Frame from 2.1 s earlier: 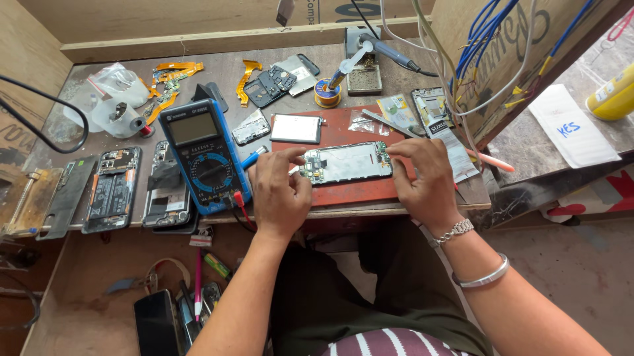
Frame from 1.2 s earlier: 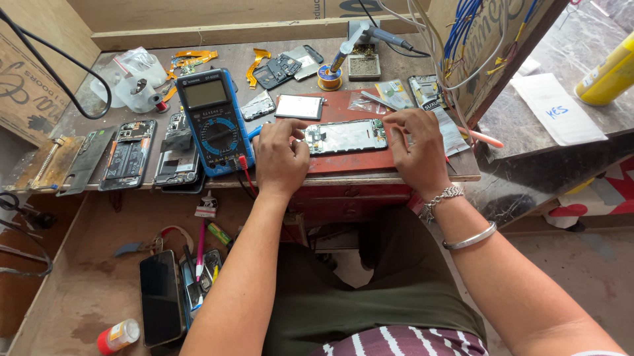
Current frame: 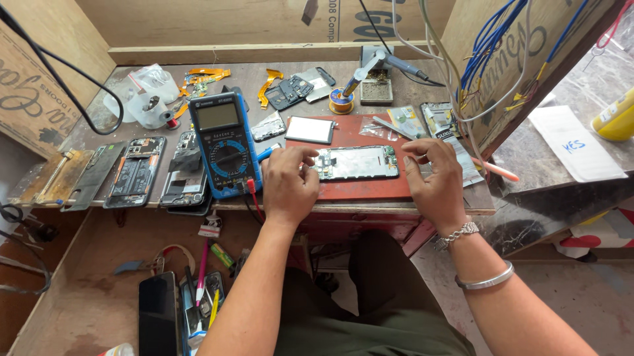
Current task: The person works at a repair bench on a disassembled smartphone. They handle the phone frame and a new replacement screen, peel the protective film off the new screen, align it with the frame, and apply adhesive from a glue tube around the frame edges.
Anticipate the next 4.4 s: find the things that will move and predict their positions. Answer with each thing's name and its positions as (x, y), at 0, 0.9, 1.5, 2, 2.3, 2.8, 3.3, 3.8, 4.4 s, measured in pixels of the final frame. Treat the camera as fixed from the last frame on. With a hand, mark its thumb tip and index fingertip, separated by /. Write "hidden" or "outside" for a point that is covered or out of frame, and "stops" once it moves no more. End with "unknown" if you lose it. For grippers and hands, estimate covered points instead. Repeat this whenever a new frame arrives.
metal tweezers: (396, 129) (396, 129) (396, 129) (396, 129) (396, 129) (404, 126) (404, 126) (402, 124) (403, 116)
right hand: (407, 158)/(407, 149) (405, 157)/(404, 151) (457, 146)/(449, 145) (447, 176)/(454, 164) (456, 174)/(458, 164) (427, 139)/(424, 131) (422, 137)/(418, 128) (420, 135)/(423, 135) (416, 128)/(423, 122)

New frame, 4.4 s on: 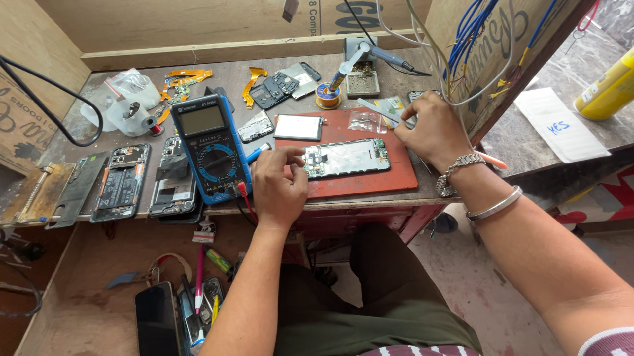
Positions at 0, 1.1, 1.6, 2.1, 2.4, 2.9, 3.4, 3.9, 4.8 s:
metal tweezers: (386, 114) (435, 137) (424, 140) (440, 132) (435, 123) (423, 119) (419, 124) (438, 120) (446, 153)
left hand: (296, 165)/(302, 155) (291, 165)/(297, 152) (293, 167)/(300, 158) (293, 168)/(300, 161) (294, 167)/(301, 159) (295, 167)/(301, 163) (294, 169)/(300, 165) (301, 167)/(308, 163) (300, 170)/(305, 168)
right hand: (400, 125)/(407, 119) (404, 141)/(403, 131) (391, 147)/(390, 139) (413, 140)/(405, 141) (417, 138)/(408, 141) (409, 139)/(406, 142) (405, 140)/(402, 140) (407, 138)/(405, 140) (418, 155)/(414, 140)

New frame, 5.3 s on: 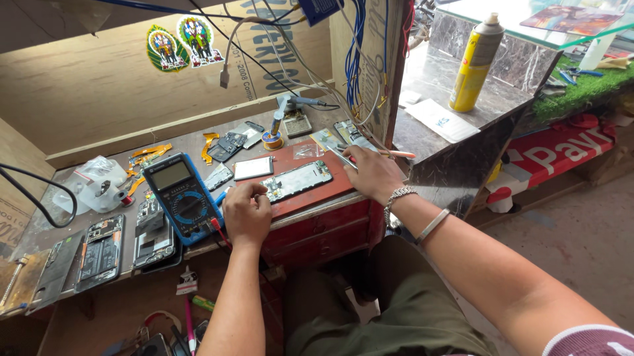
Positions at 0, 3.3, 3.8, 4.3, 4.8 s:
white HD+ screen package: hidden hidden hidden (615, 112) (389, 195)
right hand: (343, 166)/(345, 152) (530, 45)/(549, 36) (569, 25)/(575, 21) outside (417, 192)/(405, 179)

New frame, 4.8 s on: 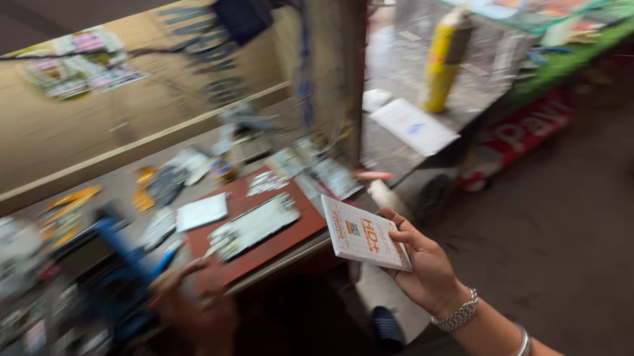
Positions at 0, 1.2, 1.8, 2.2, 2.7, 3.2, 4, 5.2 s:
white HD+ screen package: (365, 234) outside outside outside outside outside outside outside
replacement screen with blue film: hidden (249, 306) (246, 215) (284, 218) (297, 272) (307, 289) (266, 309) (176, 292)
left hand: (208, 268)/(180, 260) outside/(10, 335) outside outside outside outside (229, 330)/(278, 296) (144, 334)/(197, 273)
right hand: (396, 231)/(382, 213) (260, 297)/(247, 284) (275, 195)/(263, 191) (304, 187)/(297, 188) (304, 237)/(297, 239) (314, 251)/(310, 258) (254, 266)/(251, 266) (301, 307)/(299, 312)

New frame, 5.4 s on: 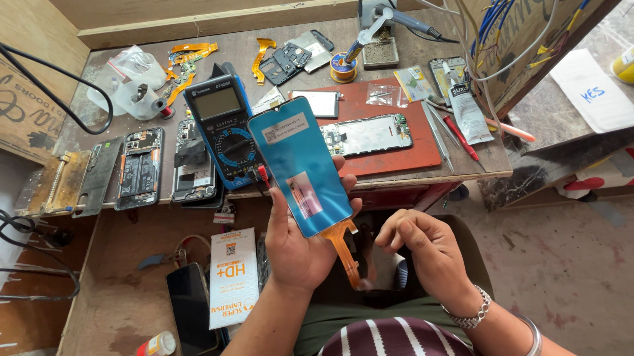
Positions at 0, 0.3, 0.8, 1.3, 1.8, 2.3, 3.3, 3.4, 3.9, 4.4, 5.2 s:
replacement screen with blue film: (300, 167) (306, 172) (315, 176) (327, 182) (328, 185) stops
left hand: (268, 188)/(316, 156) (275, 187)/(320, 159) (284, 191)/(328, 165) (296, 194)/(338, 171) (296, 197)/(340, 177) (297, 197)/(338, 181) (299, 198)/(338, 181) (298, 198)/(339, 182) (301, 198)/(341, 182) (300, 195)/(343, 182) (294, 197)/(339, 184)
right hand: (403, 224)/(393, 243) (388, 229)/(382, 221) (388, 226)/(382, 214) (380, 233)/(381, 217) (340, 253)/(351, 236) (339, 252)/(350, 238) (340, 249)/(348, 237) (340, 252)/(348, 238) (343, 250)/(350, 238) (343, 248)/(357, 238) (340, 249)/(349, 240)

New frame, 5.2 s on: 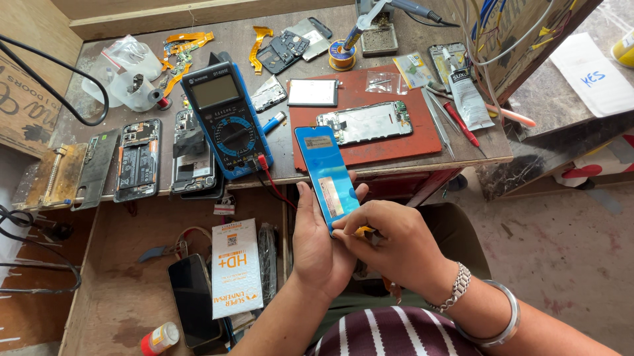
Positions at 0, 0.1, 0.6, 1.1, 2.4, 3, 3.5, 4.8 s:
left hand: (295, 187)/(339, 173) (293, 186)/(339, 173) (294, 183)/(338, 170) (293, 182)/(339, 170) (291, 177)/(341, 158) (286, 174)/(342, 157) (286, 177)/(338, 158) (286, 184)/(331, 164)
right hand: (341, 238)/(350, 229) (341, 238)/(352, 229) (342, 234)/(352, 225) (341, 234)/(352, 226) (348, 228)/(359, 216) (346, 231)/(360, 221) (348, 229)/(361, 223) (341, 238)/(356, 235)

